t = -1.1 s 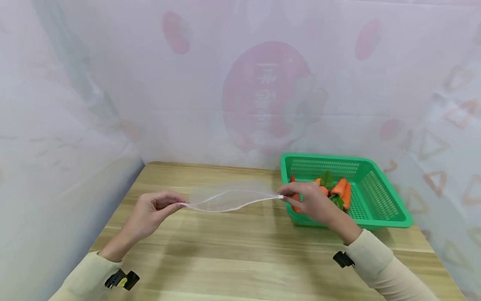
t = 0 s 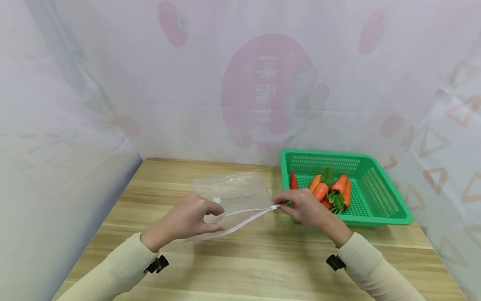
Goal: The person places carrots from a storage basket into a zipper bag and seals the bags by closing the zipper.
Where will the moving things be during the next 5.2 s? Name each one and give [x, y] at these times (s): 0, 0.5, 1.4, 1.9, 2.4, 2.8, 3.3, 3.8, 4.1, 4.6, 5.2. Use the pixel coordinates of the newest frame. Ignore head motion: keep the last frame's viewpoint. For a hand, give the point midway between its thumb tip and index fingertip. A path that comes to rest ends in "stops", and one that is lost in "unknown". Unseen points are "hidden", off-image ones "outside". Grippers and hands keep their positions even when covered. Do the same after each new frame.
clear zipper bag with pink print: [230, 203] [230, 202] [234, 202] [234, 205] [228, 208] [223, 212] [218, 217] [217, 223] [218, 227] [221, 231] [221, 230]
left hand: [215, 223] [220, 216] [224, 214] [222, 214] [211, 207] [204, 205] [197, 205] [193, 211] [210, 216] [220, 219] [220, 220]
right hand: [268, 206] [269, 206] [246, 234] [242, 226] [247, 220] [251, 219] [255, 221] [261, 226] [262, 226] [265, 226] [281, 222]

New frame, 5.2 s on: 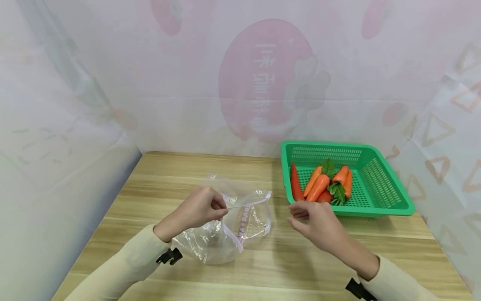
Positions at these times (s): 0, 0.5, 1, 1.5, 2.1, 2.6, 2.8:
right hand: [281, 215] [297, 197] [296, 195] [297, 196] [293, 196] [296, 196] [301, 194]

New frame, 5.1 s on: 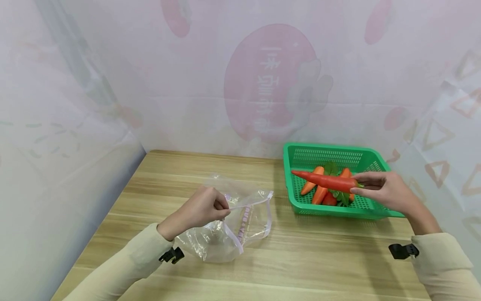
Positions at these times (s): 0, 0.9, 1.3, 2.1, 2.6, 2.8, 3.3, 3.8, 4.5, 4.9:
clear zipper bag with pink print: [223, 223] [223, 223] [223, 223] [223, 223] [223, 224] [223, 223] [218, 222] [215, 221] stops
long red chili pepper: [326, 181] [314, 196] [306, 205] [287, 218] [276, 221] [272, 221] [258, 221] [242, 220] [234, 220] [232, 221]
right hand: [346, 186] [336, 195] [327, 203] [303, 219] [290, 223] [285, 222] [271, 223] [255, 221] [240, 222] [238, 225]

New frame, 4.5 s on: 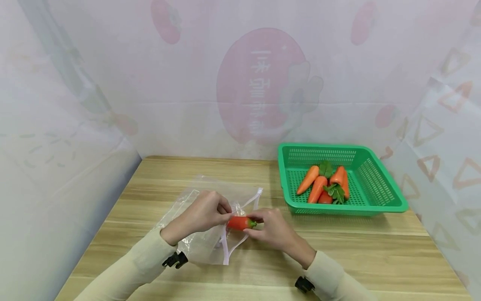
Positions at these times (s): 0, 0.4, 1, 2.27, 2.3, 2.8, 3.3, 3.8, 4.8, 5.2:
right hand: [238, 224] [236, 227] [243, 227] [286, 213] [287, 213] [312, 216] [329, 208] [338, 190] [334, 185] [332, 182]

